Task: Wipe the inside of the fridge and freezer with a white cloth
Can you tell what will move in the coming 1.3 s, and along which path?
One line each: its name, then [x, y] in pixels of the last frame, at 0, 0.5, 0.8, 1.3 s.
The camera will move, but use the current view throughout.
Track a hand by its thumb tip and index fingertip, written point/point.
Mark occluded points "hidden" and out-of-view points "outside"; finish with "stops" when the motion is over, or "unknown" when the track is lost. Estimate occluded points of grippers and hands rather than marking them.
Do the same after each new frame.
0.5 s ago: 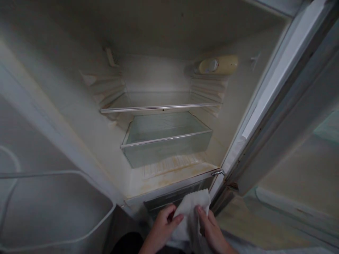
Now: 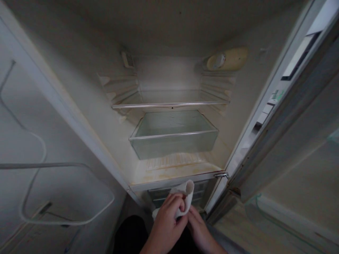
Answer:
white cloth: [181, 198] [197, 197] [189, 176] [168, 170]
left hand: [184, 214]/[184, 215] [204, 246]/[211, 230] [173, 229]/[175, 207] [145, 200]/[146, 191]

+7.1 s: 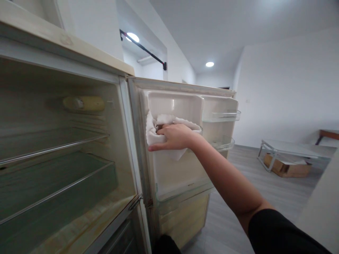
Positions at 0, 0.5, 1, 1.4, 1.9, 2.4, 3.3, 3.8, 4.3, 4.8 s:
white cloth: [171, 131] [170, 132] [171, 130] [170, 133] [181, 136] [167, 135] [167, 135] [165, 134] [180, 140] [164, 138]
upper fridge door with clear shelves: [188, 148] [188, 148] [188, 148] [192, 146] [199, 148] [200, 151] [201, 151] [202, 149] [198, 148] [197, 146]
right hand: [147, 151]/[159, 142] [148, 151]/[159, 142] [147, 147]/[159, 143] [148, 152]/[157, 141] [167, 152]/[173, 142] [143, 156]/[153, 144] [144, 154]/[154, 143] [139, 153]/[155, 143] [166, 153]/[175, 140] [143, 154]/[157, 142]

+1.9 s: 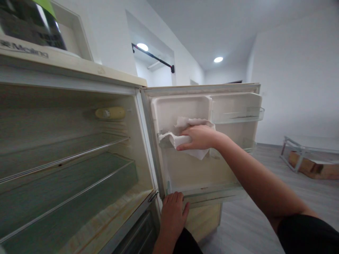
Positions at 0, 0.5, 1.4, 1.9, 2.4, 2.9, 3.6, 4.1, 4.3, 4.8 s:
white cloth: [190, 136] [178, 136] [177, 136] [176, 135] [189, 140] [175, 139] [187, 142] [173, 132] [196, 99] [183, 122]
left hand: [186, 204]/[185, 200] [185, 205]/[184, 205] [186, 205]/[184, 206] [186, 204]/[185, 205] [189, 202]/[187, 200] stops
right hand: [178, 150]/[183, 141] [158, 154]/[166, 144] [159, 152]/[166, 143] [155, 152]/[167, 143] [177, 151]/[185, 140] [158, 153]/[169, 142] [177, 144]/[187, 141] [167, 123]/[173, 133] [191, 102]/[192, 92] [179, 128]/[172, 109]

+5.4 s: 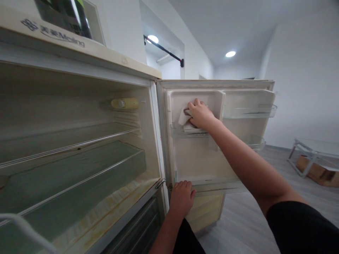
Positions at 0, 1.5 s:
white cloth: [190, 120] [182, 135]
right hand: [192, 118]/[188, 110] [175, 131]/[170, 125]

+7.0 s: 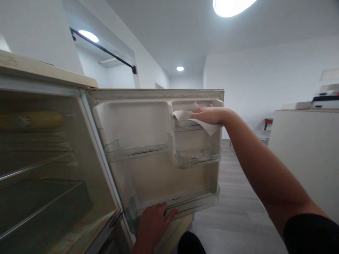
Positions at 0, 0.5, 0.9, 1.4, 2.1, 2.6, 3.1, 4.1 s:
white cloth: [199, 119] [186, 119] [206, 112] [185, 130] [183, 119] [191, 122] [214, 126] [180, 123]
left hand: [174, 207]/[166, 216] [174, 208]/[165, 217] [176, 204]/[167, 211] [176, 204]/[167, 210] [175, 208]/[166, 216] [175, 209]/[166, 215] [175, 208]/[166, 215] [174, 210]/[165, 218]
right hand: [187, 115]/[191, 119] [183, 117]/[193, 127] [207, 114]/[207, 122] [188, 127]/[179, 122] [184, 129]/[183, 125] [188, 129]/[184, 124] [209, 127]/[205, 121] [177, 126]/[174, 117]

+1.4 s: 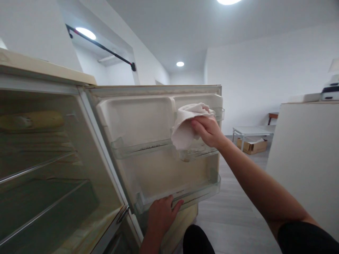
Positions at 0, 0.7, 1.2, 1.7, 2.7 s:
white cloth: [188, 126] [185, 115] [193, 117] [218, 121] [182, 119]
left hand: [181, 200]/[172, 205] [179, 204]/[171, 211] [179, 205]/[171, 211] [180, 204]/[171, 210] [179, 206]/[170, 214]
right hand: [191, 123]/[182, 118] [187, 125]/[186, 121] [191, 125]/[187, 120] [213, 122]/[208, 116] [179, 122]/[176, 113]

